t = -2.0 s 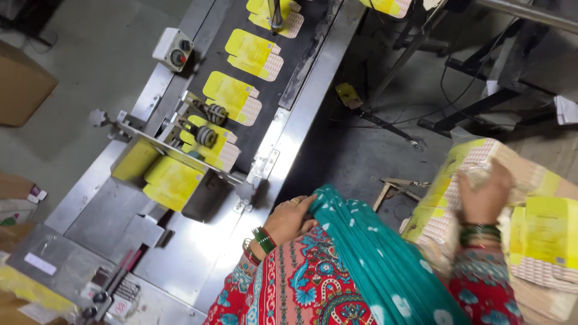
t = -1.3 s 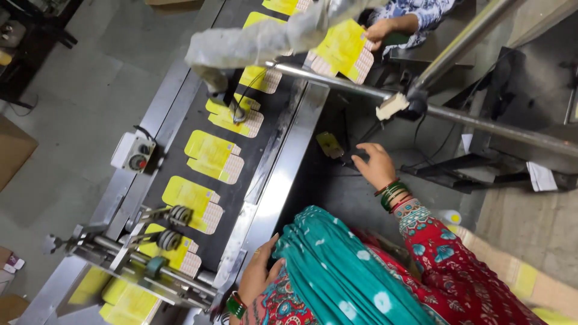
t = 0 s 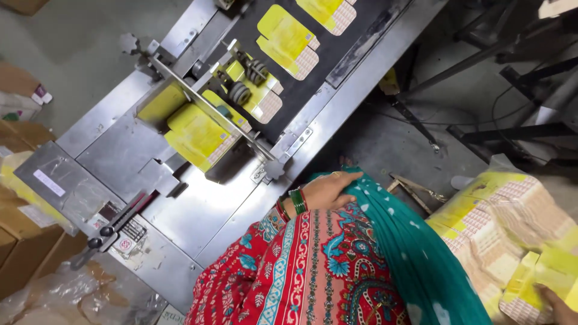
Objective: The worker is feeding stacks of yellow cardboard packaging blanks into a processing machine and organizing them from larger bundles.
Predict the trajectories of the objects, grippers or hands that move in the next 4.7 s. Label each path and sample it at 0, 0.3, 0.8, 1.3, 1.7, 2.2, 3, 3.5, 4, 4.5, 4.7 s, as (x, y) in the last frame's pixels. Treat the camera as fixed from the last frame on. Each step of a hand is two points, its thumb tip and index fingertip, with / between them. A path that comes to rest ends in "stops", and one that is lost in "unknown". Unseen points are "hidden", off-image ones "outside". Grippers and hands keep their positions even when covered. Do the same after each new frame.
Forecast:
thick stack of yellow carton blanks: hidden (547, 284) (427, 162) (339, 165) (330, 173) (345, 171) (380, 184) (324, 152) (278, 132) (242, 196) (216, 221)
left hand: (352, 201)/(360, 173) (344, 202)/(352, 174) (386, 175)/(377, 120) (308, 178)/(324, 138) (301, 189)/(317, 151) (317, 182)/(338, 147) (358, 174)/(373, 142) (300, 165)/(318, 143) (263, 146)/(274, 128) (240, 215)/(236, 196) (211, 237)/(216, 220)

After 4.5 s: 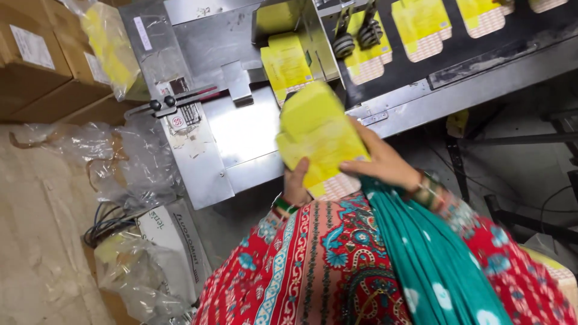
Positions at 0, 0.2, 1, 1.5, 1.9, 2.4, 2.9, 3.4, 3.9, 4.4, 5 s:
thick stack of yellow carton blanks: (321, 143) (272, 155) (280, 142) (284, 144) (281, 145) (248, 130) stops
small stack of yellow carton blanks: hidden hidden hidden hidden hidden (280, 147) (300, 136) (325, 141) (184, 40) (240, 35) (239, 52)
left hand: (307, 159)/(306, 141) (261, 166)/(268, 155) (274, 154)/(286, 150) (284, 155)/(288, 148) (285, 162)/(286, 151) (270, 161)/(265, 149) (281, 147)/(279, 133) (313, 154)/(305, 141) (189, 68)/(158, 54) (227, 47)/(221, 34) (231, 64)/(221, 54)
right hand: (342, 167)/(344, 119) (287, 156)/(280, 137) (285, 138)/(290, 133) (288, 141)/(284, 116) (284, 142)/(284, 119) (298, 136)/(290, 129) (323, 125)/(311, 119) (352, 133)/(340, 123) (398, 124)/(398, 117) (417, 154)/(424, 150) (413, 170)/(419, 166)

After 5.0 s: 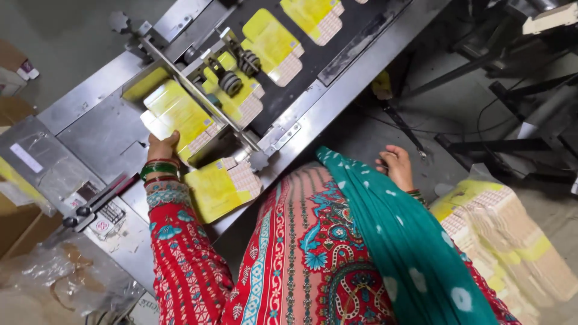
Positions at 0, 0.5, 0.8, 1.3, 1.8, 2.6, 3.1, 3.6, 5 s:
left hand: (176, 132)/(162, 127) (179, 122)/(165, 121) (183, 126)/(160, 126) (182, 135)/(161, 129) (180, 138)/(152, 136) (224, 216)/(227, 214) (226, 210)/(231, 204) (226, 214)/(227, 204) (296, 151)/(280, 134)
right hand: (384, 154)/(387, 148) (380, 150)/(383, 144) (378, 152)/(383, 145) (379, 153)/(383, 146) (376, 147)/(380, 141) (215, 180)/(221, 164) (212, 180)/(215, 166) (214, 187)/(211, 170) (327, 138)/(324, 117)

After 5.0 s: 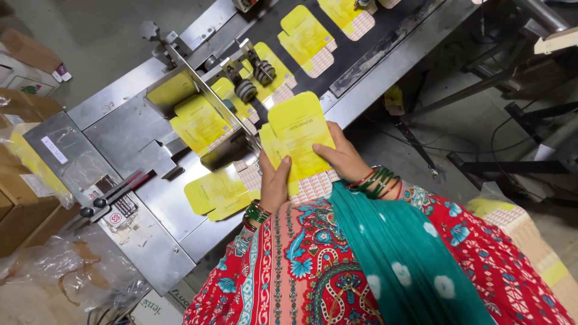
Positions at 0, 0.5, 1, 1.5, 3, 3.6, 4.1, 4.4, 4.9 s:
small stack of yellow carton blanks: (299, 146) (303, 127) (308, 122) (301, 134) (181, 108) (193, 107) (193, 110) (193, 112) (185, 116)
left hand: (286, 157)/(273, 140) (290, 143)/(285, 126) (286, 149)/(290, 136) (288, 151)/(290, 139) (181, 123)/(177, 114) (189, 117)/(185, 113) (186, 123)/(171, 116) (187, 125)/(172, 118) (181, 123)/(168, 117)
right hand: (316, 146)/(315, 125) (321, 130)/(326, 105) (323, 128)/(328, 104) (320, 135)/(320, 110) (389, 137)/(387, 137) (383, 138)/(382, 137) (384, 149)/(383, 146) (383, 152)/(383, 148) (375, 150)/(375, 146)

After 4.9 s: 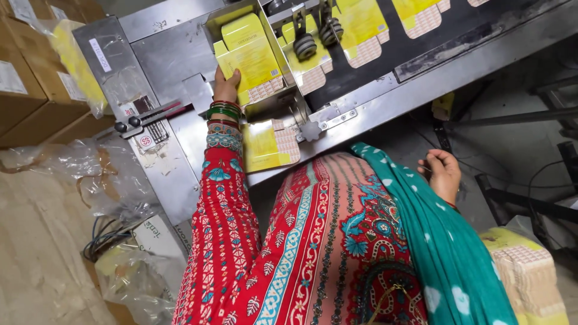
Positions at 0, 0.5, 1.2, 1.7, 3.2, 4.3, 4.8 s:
thick stack of yellow carton blanks: (269, 145) (269, 145) (269, 145) (269, 145) (269, 145) (254, 156) (262, 135)
left hand: (237, 71)/(225, 61) (238, 70)/(228, 62) (241, 72)/(231, 67) (239, 76)/(225, 72) (226, 148)/(200, 144) (268, 173)/(276, 166) (276, 162)/(269, 147)
right hand: (430, 155)/(431, 151) (431, 157)/(432, 154) (430, 158)/(432, 155) (431, 157)/(433, 154) (348, 137)/(348, 119) (263, 143)/(261, 132) (305, 134)/(301, 113)

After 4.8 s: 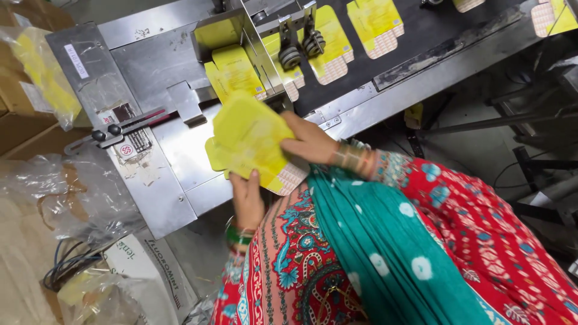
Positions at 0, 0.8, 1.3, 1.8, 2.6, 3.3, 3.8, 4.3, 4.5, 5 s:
small stack of yellow carton blanks: (258, 144) (336, 118) (336, 118) (338, 119) (191, 55) (221, 69) (224, 73) (226, 73) stops
left hand: (256, 174)/(248, 159) (321, 136)/(307, 118) (321, 132)/(308, 110) (323, 138)/(310, 118) (190, 81)/(173, 66) (213, 87)/(195, 69) (215, 85)/(202, 77) (213, 87)/(204, 84) (215, 81)/(210, 82) (211, 91)/(198, 88)
right hand: (284, 145)/(280, 124) (358, 120)/(354, 103) (359, 119)/(354, 105) (363, 115)/(357, 103) (388, 140)/(383, 137) (392, 148)/(388, 144) (391, 147)/(388, 143) (390, 147)/(386, 145) (391, 147)/(387, 144) (386, 146)/(382, 143)

